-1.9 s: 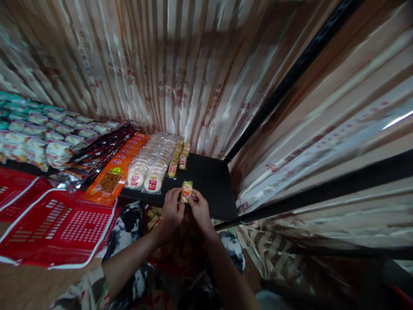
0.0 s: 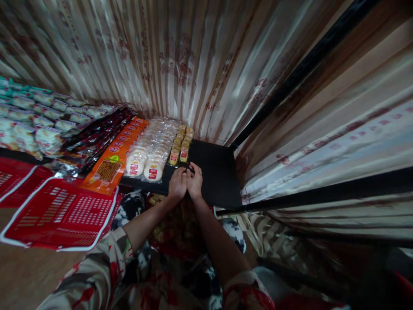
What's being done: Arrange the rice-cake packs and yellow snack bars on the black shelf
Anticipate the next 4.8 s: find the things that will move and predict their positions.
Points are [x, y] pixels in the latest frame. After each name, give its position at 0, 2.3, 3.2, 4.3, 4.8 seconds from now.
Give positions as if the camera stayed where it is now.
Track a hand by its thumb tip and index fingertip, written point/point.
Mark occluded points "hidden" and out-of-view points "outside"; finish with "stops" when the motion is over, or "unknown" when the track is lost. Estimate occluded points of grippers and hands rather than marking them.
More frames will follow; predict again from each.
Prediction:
yellow snack bar with red label: hidden [181, 217] [203, 183] [200, 136] [197, 136]
left hand: [184, 174]/[187, 169] [180, 213]/[181, 209] [201, 190]/[198, 184] [202, 142]/[202, 139] unknown
right hand: [189, 171]/[190, 163] [190, 218]/[184, 211] [203, 189]/[207, 181] [201, 139]/[202, 139] [199, 140]/[199, 140]

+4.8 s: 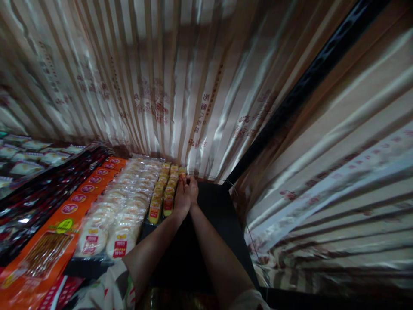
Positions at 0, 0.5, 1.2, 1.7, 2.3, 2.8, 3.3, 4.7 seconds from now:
yellow snack bar with red label: hidden hidden hidden hidden outside outside outside [182, 184]
right hand: [185, 180]/[185, 179] [190, 202]/[188, 192] outside/[170, 302] outside outside/[165, 303] outside outside [187, 191]/[187, 184]

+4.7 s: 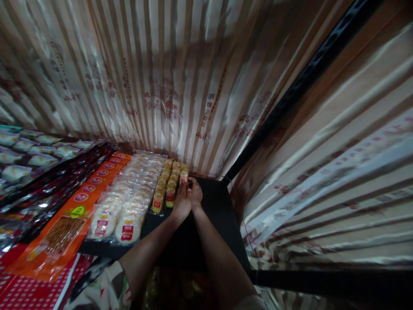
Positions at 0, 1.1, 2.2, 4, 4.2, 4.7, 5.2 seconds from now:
yellow snack bar with red label: hidden hidden hidden [147, 296] [153, 306] [174, 295] [187, 227]
left hand: [189, 190]/[187, 183] [190, 198]/[188, 192] [188, 201]/[192, 197] unknown
right hand: [188, 186]/[188, 179] [191, 194]/[190, 182] [190, 199]/[192, 187] [157, 307]/[158, 287] outside/[155, 301] outside/[170, 290] [186, 239]/[188, 229]

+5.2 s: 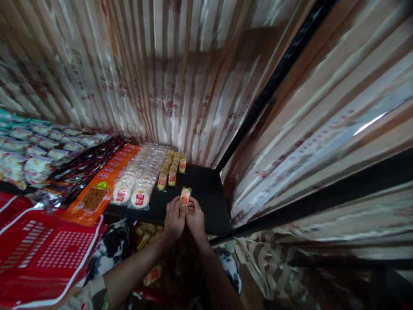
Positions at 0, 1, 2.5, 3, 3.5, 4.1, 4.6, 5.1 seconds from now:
yellow snack bar with red label: [185, 196] [182, 170] stops
yellow snack bar with red label: hidden hidden hidden hidden [150, 242] [164, 236] [183, 208] [186, 184]
left hand: [181, 210]/[184, 201] [184, 180]/[184, 175] unknown
right hand: [184, 205]/[186, 199] [185, 177]/[185, 170] [152, 243]/[146, 238] unknown

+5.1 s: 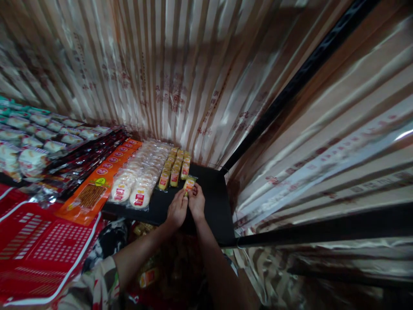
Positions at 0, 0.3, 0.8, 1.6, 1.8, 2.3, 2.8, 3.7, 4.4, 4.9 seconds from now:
yellow snack bar with red label: [188, 185] [187, 178] [185, 176] stops
yellow snack bar with red label: hidden hidden hidden hidden hidden hidden [156, 262] [175, 229] [178, 221] [185, 199]
left hand: [185, 198]/[187, 191] [185, 191]/[187, 184] [183, 190]/[185, 183] [156, 240]/[164, 236] [143, 265]/[149, 256] [148, 282]/[150, 265] [151, 268]/[151, 263] [165, 236]/[167, 224] [175, 216]/[182, 213] [175, 204]/[183, 192]
right hand: [190, 190]/[192, 183] [188, 183]/[190, 177] [186, 183]/[187, 176] [183, 219]/[182, 210] [162, 261]/[158, 251] [163, 276]/[159, 261] [166, 263]/[163, 253] [185, 232]/[184, 226] [182, 227]/[181, 221] [186, 207]/[186, 201]

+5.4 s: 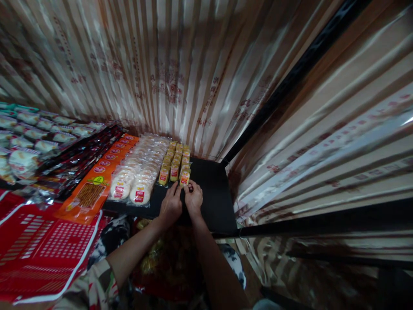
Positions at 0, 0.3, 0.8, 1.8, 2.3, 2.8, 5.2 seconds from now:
left hand: [177, 199]/[182, 186] [178, 196]/[183, 183] [178, 194]/[183, 183] [170, 225]/[179, 221] unknown
right hand: [186, 185]/[187, 182] [185, 183]/[186, 180] [186, 181]/[189, 176] [187, 201]/[188, 192] [166, 258]/[165, 251] [168, 257]/[168, 244] unknown

